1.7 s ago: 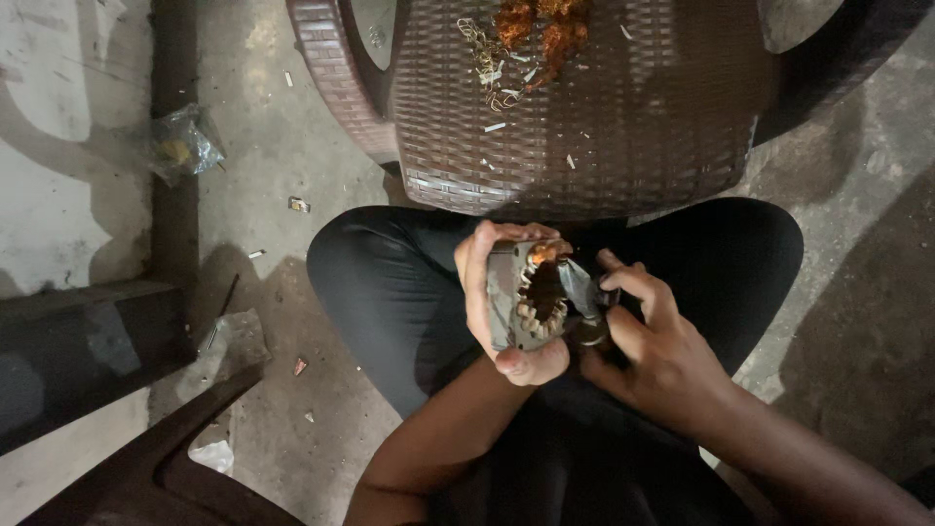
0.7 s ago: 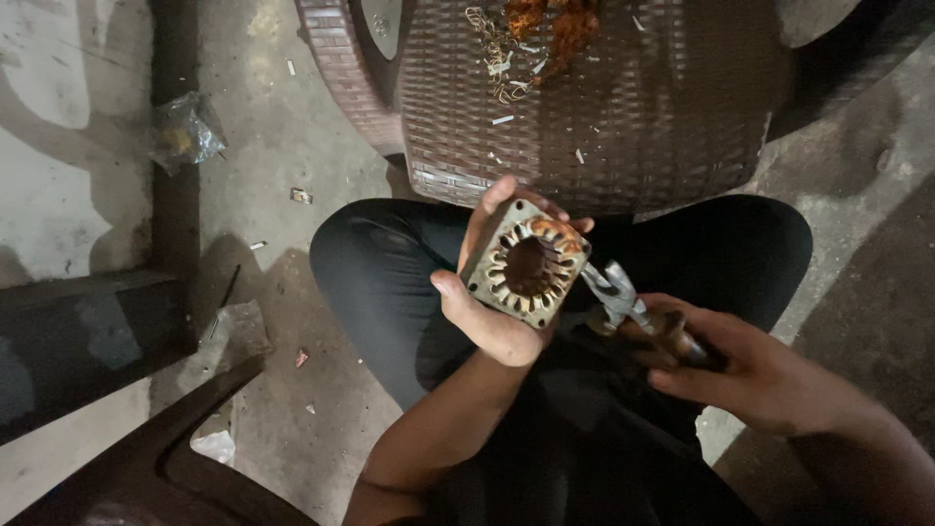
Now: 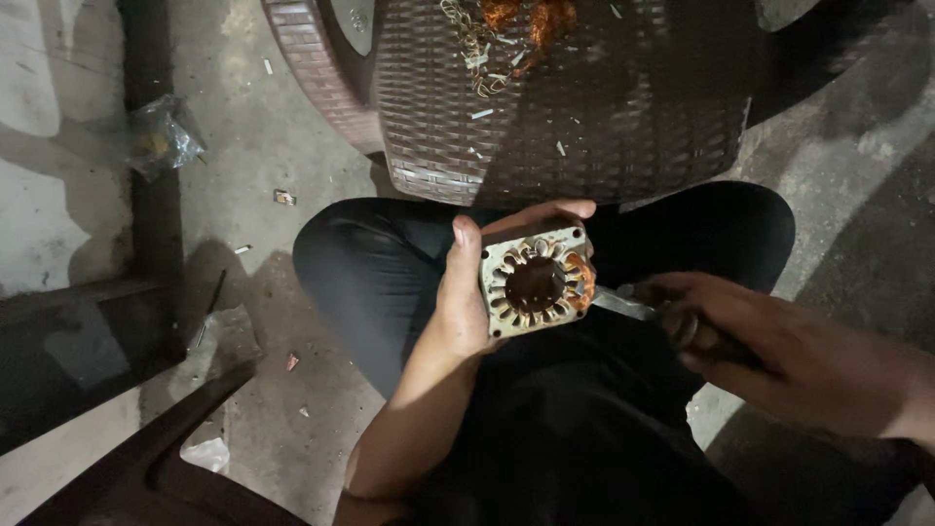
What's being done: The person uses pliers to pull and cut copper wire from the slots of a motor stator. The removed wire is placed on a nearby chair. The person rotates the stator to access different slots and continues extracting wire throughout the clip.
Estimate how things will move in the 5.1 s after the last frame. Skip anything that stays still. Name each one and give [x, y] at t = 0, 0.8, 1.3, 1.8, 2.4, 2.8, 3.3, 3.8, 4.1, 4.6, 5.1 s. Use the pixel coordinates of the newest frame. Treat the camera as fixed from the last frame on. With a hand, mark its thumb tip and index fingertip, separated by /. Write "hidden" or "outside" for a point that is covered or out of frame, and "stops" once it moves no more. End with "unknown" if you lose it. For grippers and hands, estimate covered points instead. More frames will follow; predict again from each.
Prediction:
square metal motor stator with copper winding: [536, 281] [540, 290] [534, 285] [550, 277] [558, 279] [563, 284] [569, 291] [564, 285] [570, 290] stops
metal pliers: [656, 314] [635, 326] [638, 327] [647, 298] [648, 284] [650, 299] [657, 292] [652, 295] [672, 289] [667, 289] [665, 299]
left hand: [451, 215]/[581, 215] [464, 216]/[593, 227] [457, 209]/[581, 223] [487, 260]/[565, 197] [484, 248]/[569, 196] [488, 253]/[577, 206] [517, 317]/[574, 219] [491, 265]/[581, 216] [513, 265]/[589, 215] [535, 286]/[594, 223] [529, 303]/[591, 211]
right hand: [688, 365]/[657, 305] [611, 365]/[608, 311] [625, 362]/[611, 305] [672, 339]/[670, 249] [667, 309]/[677, 243] [626, 342]/[655, 258] [642, 309]/[666, 256] [658, 323]/[643, 247] [692, 315]/[670, 246] [724, 331]/[685, 243] [692, 351]/[672, 264]

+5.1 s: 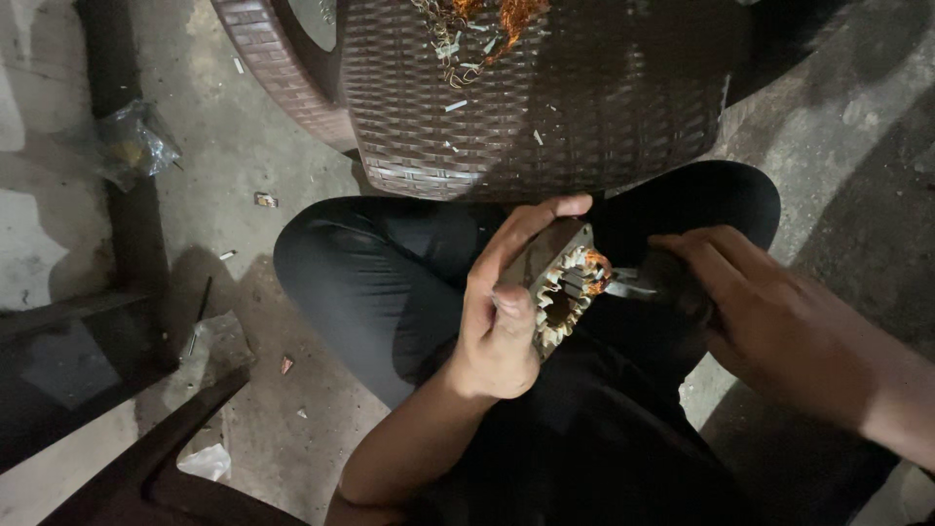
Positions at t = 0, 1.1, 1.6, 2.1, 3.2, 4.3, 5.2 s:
square metal motor stator with copper winding: [557, 286] [570, 296] [570, 296] [576, 315] [577, 296] [577, 300] [569, 290]
metal pliers: [654, 285] [669, 308] [664, 310] [671, 327] [666, 311] [664, 302] [663, 284]
left hand: [504, 303]/[570, 200] [517, 295]/[602, 234] [516, 290]/[604, 228] [506, 317]/[615, 244] [588, 359]/[605, 244] [582, 373]/[586, 240] [579, 368]/[575, 223]
right hand: [684, 337]/[660, 249] [675, 330]/[657, 293] [684, 342]/[684, 293] [628, 358]/[641, 338] [656, 338]/[673, 308] [653, 329]/[657, 307] [682, 323]/[669, 260]

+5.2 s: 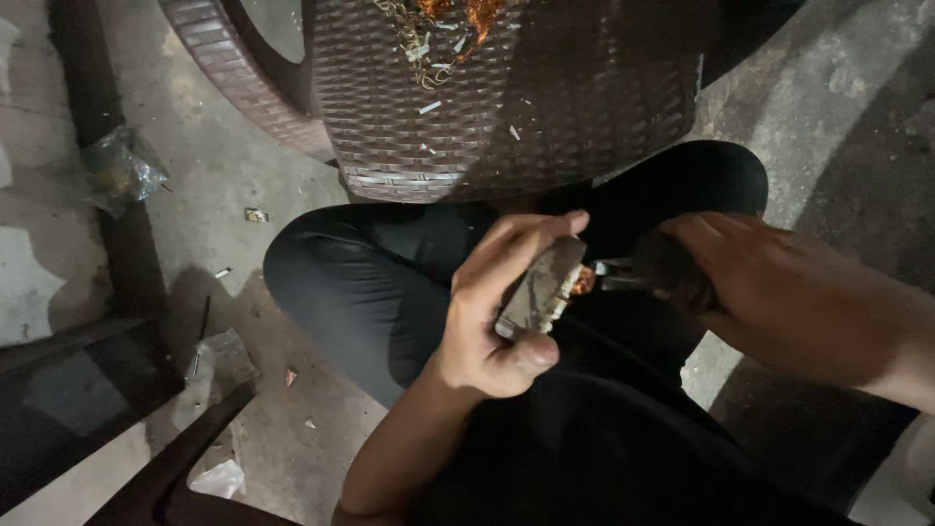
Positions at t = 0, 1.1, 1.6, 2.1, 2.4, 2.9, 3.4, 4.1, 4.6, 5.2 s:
square metal motor stator with copper winding: [544, 289] [556, 297] [574, 297] [563, 293] [537, 284] [543, 328] [546, 334] [539, 329] [538, 329] [522, 295]
metal pliers: [652, 273] [653, 280] [661, 282] [652, 288] [662, 341] [603, 349] [611, 347] [607, 347] [603, 344] [592, 310]
left hand: [557, 368]/[547, 220] [567, 377]/[567, 232] [608, 355]/[585, 234] [576, 334]/[591, 241] [435, 311]/[527, 217] [479, 447]/[508, 279] [546, 382]/[512, 300] [545, 374]/[502, 303] [554, 357]/[497, 311] [452, 407]/[476, 235]
right hand: [673, 311]/[656, 248] [678, 300]/[688, 257] [661, 291]/[699, 267] [646, 308]/[644, 271] [661, 377]/[651, 321] [596, 403]/[606, 392] [588, 398]/[582, 392] [586, 395]/[580, 379] [577, 390]/[583, 380] [571, 344]/[576, 306]

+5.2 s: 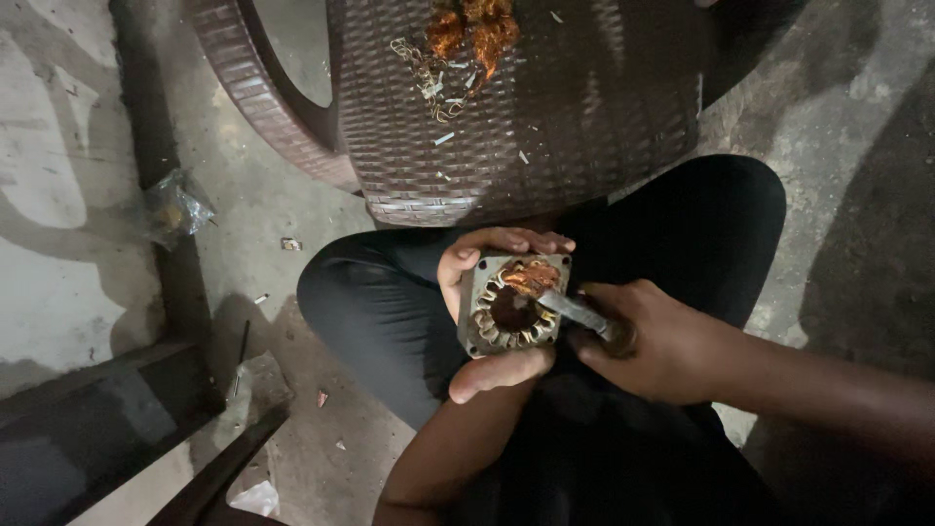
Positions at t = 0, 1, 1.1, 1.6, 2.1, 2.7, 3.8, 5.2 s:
square metal motor stator with copper winding: [514, 304] [498, 260] [506, 261] [522, 262] [515, 286] [550, 302] [552, 287] [528, 314]
metal pliers: [593, 320] [592, 277] [598, 264] [631, 241] [596, 293] [567, 297] [554, 280] [542, 298]
left hand: [454, 410]/[470, 251] [442, 353]/[409, 238] [461, 359]/[413, 253] [566, 328]/[490, 210] [567, 333]/[481, 235] [604, 354]/[524, 249] [606, 336]/[516, 234] [590, 365]/[517, 245]
right hand: [573, 354]/[579, 318] [564, 302]/[555, 296] [566, 295]/[549, 283] [581, 280]/[574, 265] [593, 345]/[585, 322] [564, 348]/[545, 315] [556, 353]/[545, 311] [530, 310]/[525, 294]

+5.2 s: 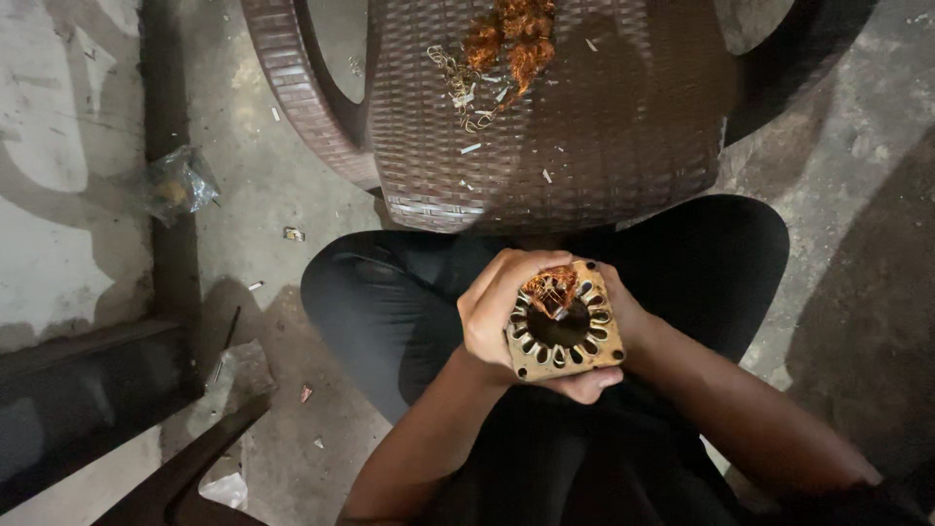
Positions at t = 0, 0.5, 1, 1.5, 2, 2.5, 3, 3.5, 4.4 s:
square metal motor stator with copper winding: [562, 321] [562, 303] [566, 302] [571, 301] [575, 300] [563, 317] [560, 325] [553, 307] [528, 303]
metal pliers: [560, 311] [559, 297] [569, 296] [579, 295] [570, 296] [561, 297] hidden hidden [600, 312]
left hand: [618, 377]/[560, 254] [614, 358]/[555, 241] [621, 349]/[547, 248] [629, 346]/[549, 243] [634, 342]/[551, 246] [619, 361]/[552, 252] [612, 370]/[559, 256] [610, 356]/[533, 245] [545, 348]/[541, 244]
right hand: [547, 322]/[542, 306] [552, 309]/[550, 274] [581, 348]/[558, 309] [584, 355]/[563, 323] [581, 346]/[562, 324] [562, 365]/[544, 303] [560, 310]/[556, 285] [576, 363]/[552, 334] [568, 323]/[560, 278]

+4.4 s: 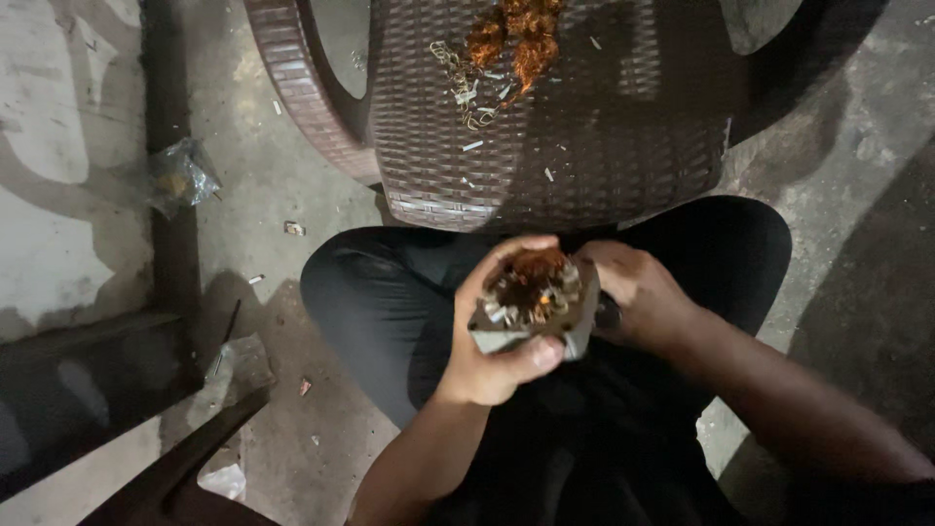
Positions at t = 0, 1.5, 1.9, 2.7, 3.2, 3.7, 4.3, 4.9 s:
square metal motor stator with copper winding: [536, 302] [574, 324] [573, 324] [575, 327] [586, 345] [557, 330] [580, 343] [567, 347]
metal pliers: [605, 313] hidden hidden hidden hidden hidden [684, 372] hidden
left hand: [554, 348]/[549, 243] [634, 390]/[558, 263] [630, 391]/[553, 263] [639, 385]/[567, 274] [637, 410]/[581, 292] [607, 399]/[515, 273] [604, 413]/[567, 293] [600, 424]/[561, 289]
right hand: [573, 323]/[566, 278] [589, 358]/[563, 294] [560, 359]/[547, 318] [575, 319]/[577, 299] [580, 296]/[567, 306] [620, 379]/[599, 344] [737, 422]/[715, 374] [596, 424]/[576, 406]

